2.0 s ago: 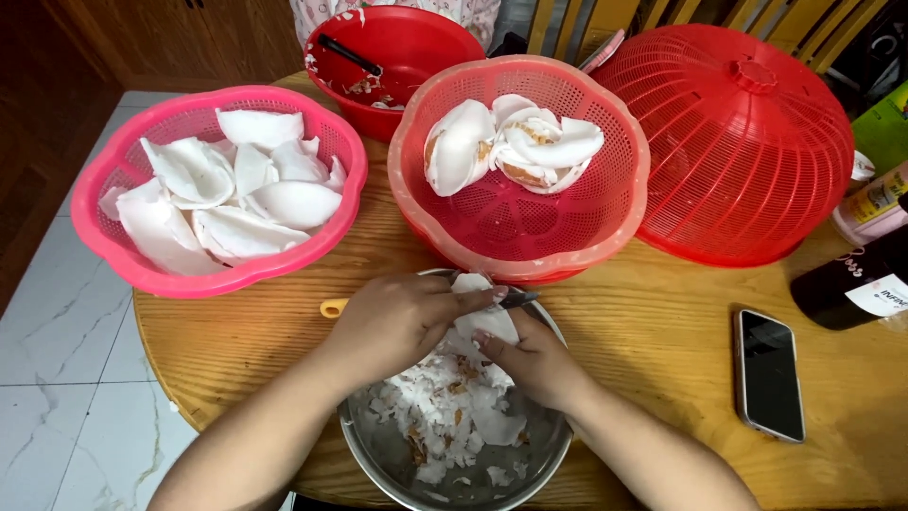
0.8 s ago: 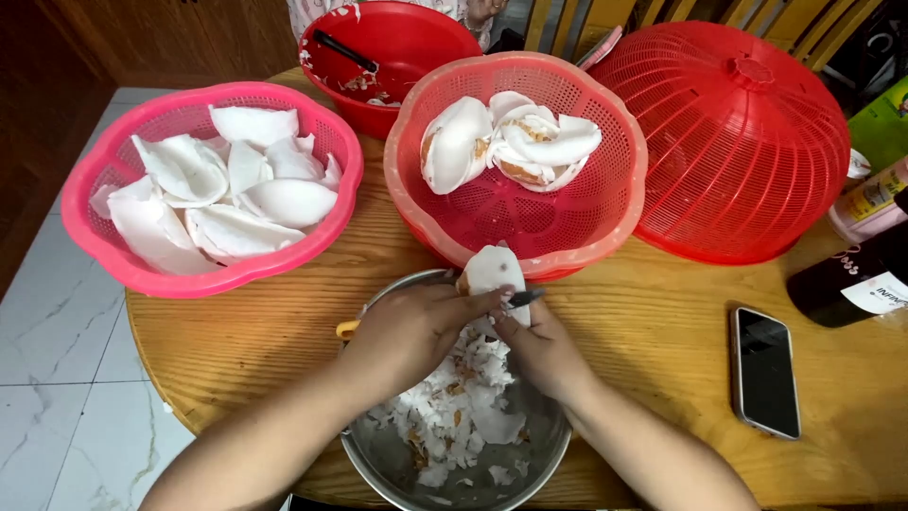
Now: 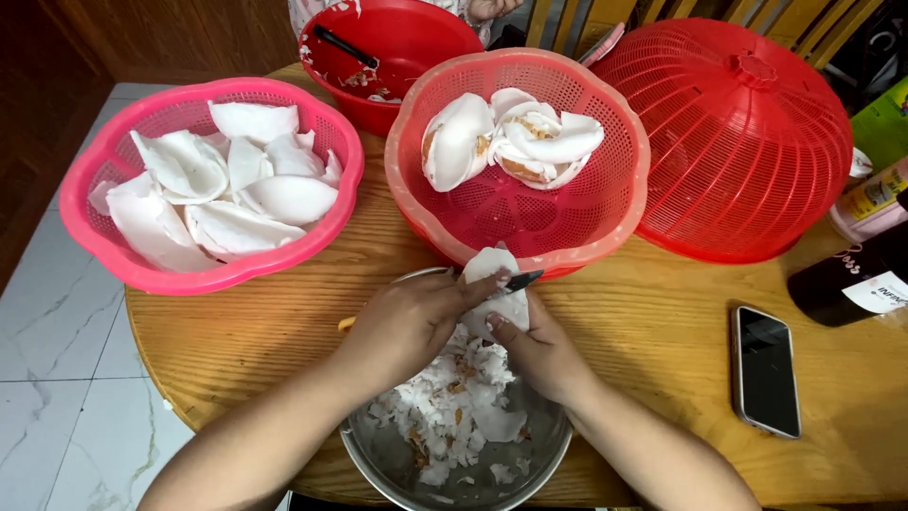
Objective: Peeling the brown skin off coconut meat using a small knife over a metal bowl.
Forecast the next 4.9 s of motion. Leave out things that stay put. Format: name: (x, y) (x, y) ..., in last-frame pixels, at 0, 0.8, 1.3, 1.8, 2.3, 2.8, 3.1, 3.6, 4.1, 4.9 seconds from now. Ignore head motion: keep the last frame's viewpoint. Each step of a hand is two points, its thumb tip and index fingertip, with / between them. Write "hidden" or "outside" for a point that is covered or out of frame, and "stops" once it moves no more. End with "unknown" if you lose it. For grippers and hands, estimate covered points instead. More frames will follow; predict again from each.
small knife with yellow handle: (448, 297) (437, 310) (433, 316) (437, 313) (432, 293) (443, 310) (444, 313) (463, 325) (461, 339) (462, 343)
curved piece of coconut meat: (494, 292) (483, 298) (475, 305) (480, 301) (486, 291) (491, 285) (493, 283) (484, 280) (479, 285) (526, 256)
left hand: (459, 300)/(500, 279) (455, 314)/(500, 308) (449, 326)/(493, 326) (454, 323)/(487, 321) (451, 294)/(495, 273) (461, 317)/(504, 305) (469, 315)/(504, 303) (494, 346)/(515, 315) (493, 357)/(497, 336) (490, 356)/(498, 328)
right hand: (487, 313)/(484, 281) (481, 319)/(470, 298) (461, 324)/(452, 279) (452, 367)/(462, 282) (470, 330)/(468, 305) (464, 318)/(467, 310) (452, 333)/(464, 289) (453, 336)/(461, 265) (432, 337)/(443, 266) (558, 261)/(527, 249)

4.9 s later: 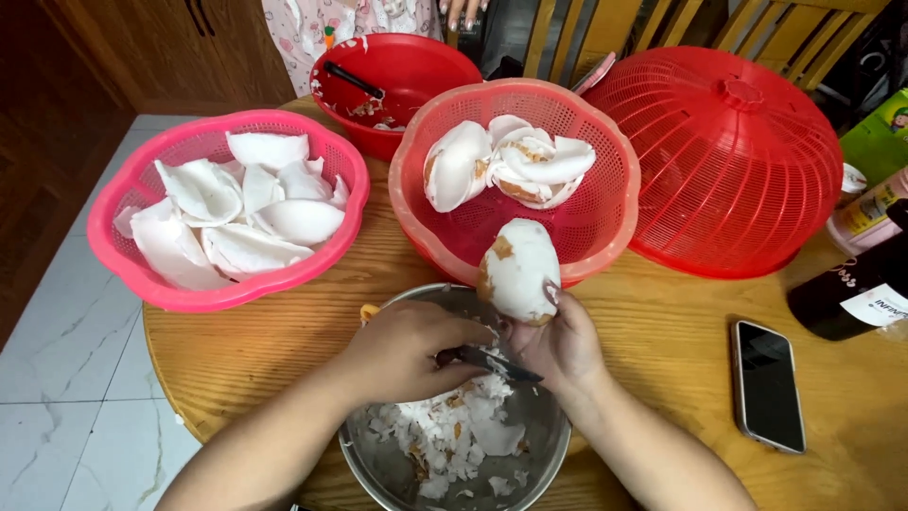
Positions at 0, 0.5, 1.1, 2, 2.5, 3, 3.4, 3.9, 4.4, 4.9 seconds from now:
small knife with yellow handle: (457, 352) (461, 354) (459, 375) (460, 368) (446, 340) (447, 299) (452, 305) (467, 331) (460, 323) (467, 329)
curved piece of coconut meat: (519, 271) (523, 277) (528, 283) (533, 285) (529, 286) (521, 289) (512, 297) (525, 290) stops
left hand: (484, 364)/(491, 337) (490, 371)/(498, 342) (460, 393)/(506, 347) (455, 372)/(505, 346) (487, 368)/(494, 303) (450, 297)/(468, 276) (462, 312)/(473, 289) (479, 336)/(494, 314) (472, 333)/(486, 295) (478, 338)/(495, 307)
right hand: (550, 276)/(520, 265) (544, 283)/(514, 263) (569, 288)/(509, 258) (569, 277)/(514, 261) (540, 294)/(495, 266) (505, 345)/(497, 284) (478, 362)/(486, 295) (475, 351)/(493, 282) (475, 324)/(494, 270) (469, 335)/(497, 272)

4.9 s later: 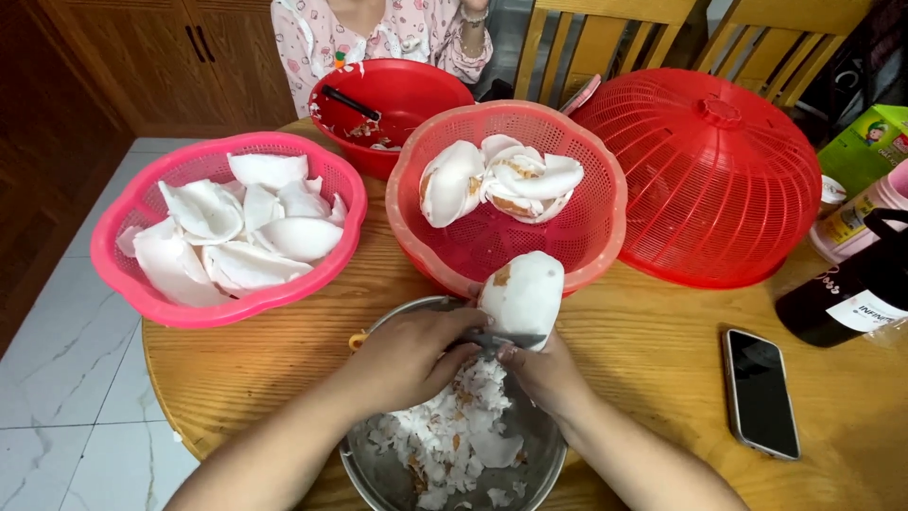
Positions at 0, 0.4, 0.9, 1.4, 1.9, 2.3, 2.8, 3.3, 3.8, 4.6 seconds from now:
small knife with yellow handle: (463, 338) (448, 308) (458, 327) (460, 329) (455, 328) (467, 326) (452, 297) (445, 305) (441, 315) (441, 326)
curved piece of coconut meat: (521, 299) (512, 302) (508, 301) (511, 297) (511, 302) (512, 300) (493, 319) (491, 327) stops
left hand: (474, 346)/(489, 316) (446, 326)/(470, 284) (446, 335)/(490, 322) (455, 341)/(496, 325) (440, 343)/(453, 327) (453, 326)/(466, 312) (443, 306)/(452, 285) (448, 308)/(437, 314) (473, 340)/(426, 331) (472, 343)/(426, 335)
right hand: (465, 345)/(491, 284) (490, 334)/(502, 291) (487, 337)/(481, 315) (493, 328)/(491, 289) (491, 332)/(486, 302) (491, 332)/(487, 304) (484, 361)/(477, 312) (487, 369)/(476, 318) (489, 374)/(476, 327) (486, 376)/(474, 330)

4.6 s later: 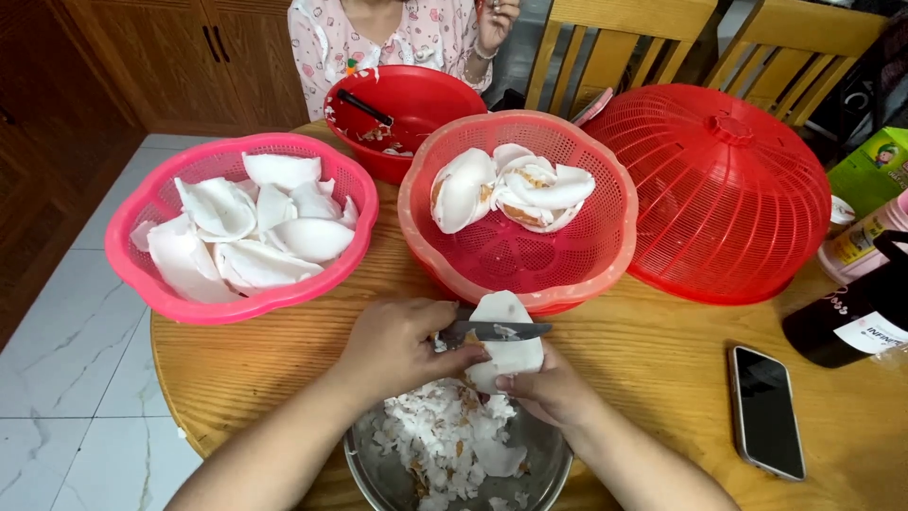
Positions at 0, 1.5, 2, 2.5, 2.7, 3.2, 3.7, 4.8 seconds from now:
small knife with yellow handle: (454, 331) (459, 317) (461, 320) (456, 328) (455, 328) (455, 326) (449, 307) (455, 321)
curved piece of coconut meat: (504, 341) (506, 325) (503, 326) (499, 331) (500, 331) (503, 326) (510, 323) (510, 329)
left hand: (484, 349)/(439, 340) (481, 335)/(454, 324) (480, 341)/(453, 326) (480, 343)/(445, 332) (479, 343)/(444, 334) (479, 338)/(448, 331) (483, 350)/(454, 307) (478, 336)/(454, 332)
right hand: (496, 383)/(484, 337) (481, 360)/(488, 318) (478, 367)/(484, 333) (477, 371)/(479, 332) (479, 370)/(481, 332) (476, 359)/(478, 326) (481, 359)/(485, 307) (484, 370)/(495, 331)

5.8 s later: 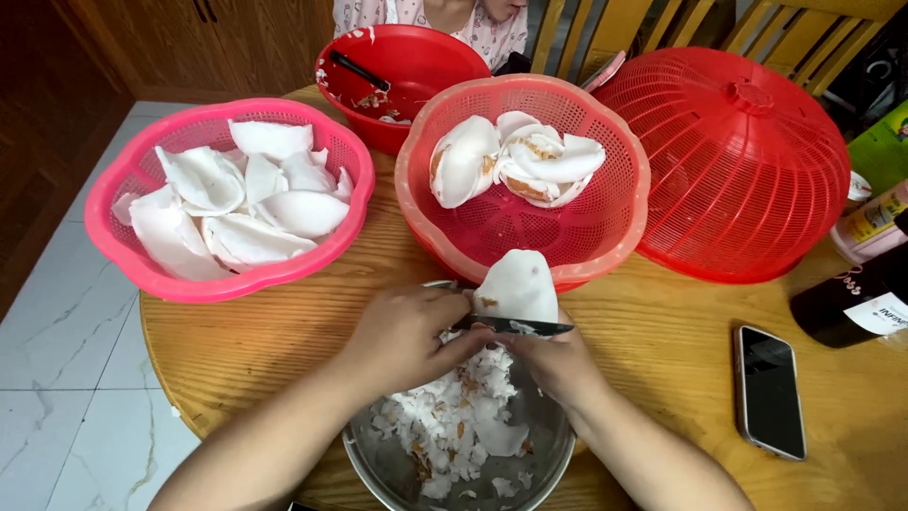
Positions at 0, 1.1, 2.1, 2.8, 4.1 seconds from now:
small knife with yellow handle: (471, 322) (467, 297) (469, 320) stops
left hand: (490, 333)/(465, 324) (466, 300)/(459, 314) (488, 327)/(461, 327) (488, 333)/(459, 319) (489, 334)/(463, 318)
right hand: (490, 335)/(490, 300) (492, 341)/(510, 298) (485, 346)/(493, 306) (478, 348)/(486, 308) (475, 352)/(480, 317)

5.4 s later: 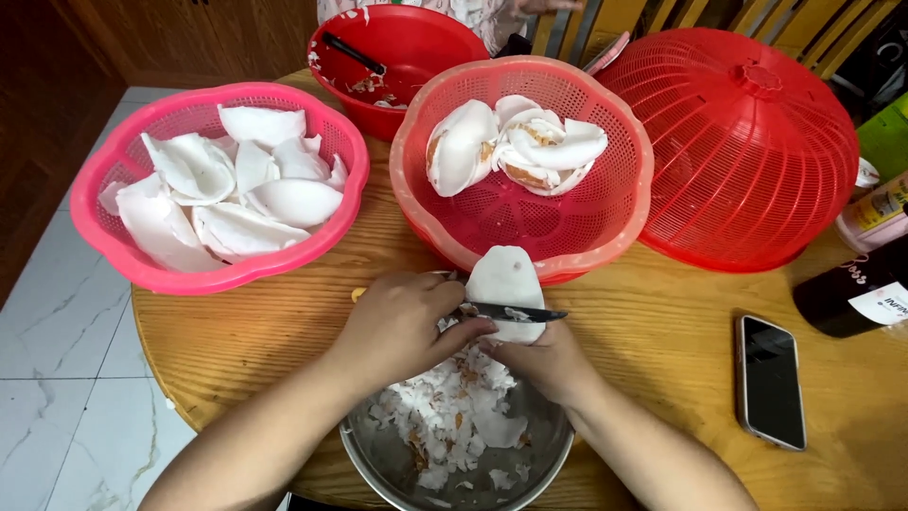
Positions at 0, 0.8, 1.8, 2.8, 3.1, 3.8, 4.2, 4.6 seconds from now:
small knife with yellow handle: (463, 308) (468, 308) (463, 315) (445, 331) (445, 301) (453, 298) stops
curved piece of coconut meat: (505, 294) (510, 286) (526, 275) (535, 270) (535, 274) (511, 307) stops
left hand: (488, 326)/(457, 312) (487, 333)/(464, 310) (468, 327)/(452, 312) (458, 359)/(474, 313) (471, 325)/(472, 296) (458, 295)/(445, 310) (456, 296)/(447, 304) (460, 306)/(446, 313)
right hand: (477, 347)/(479, 305) (471, 341)/(490, 290) (488, 324)/(511, 265) (501, 304)/(523, 250) (514, 318)/(523, 264) (503, 348)/(490, 278) (509, 344)/(505, 287) (506, 341)/(505, 291)

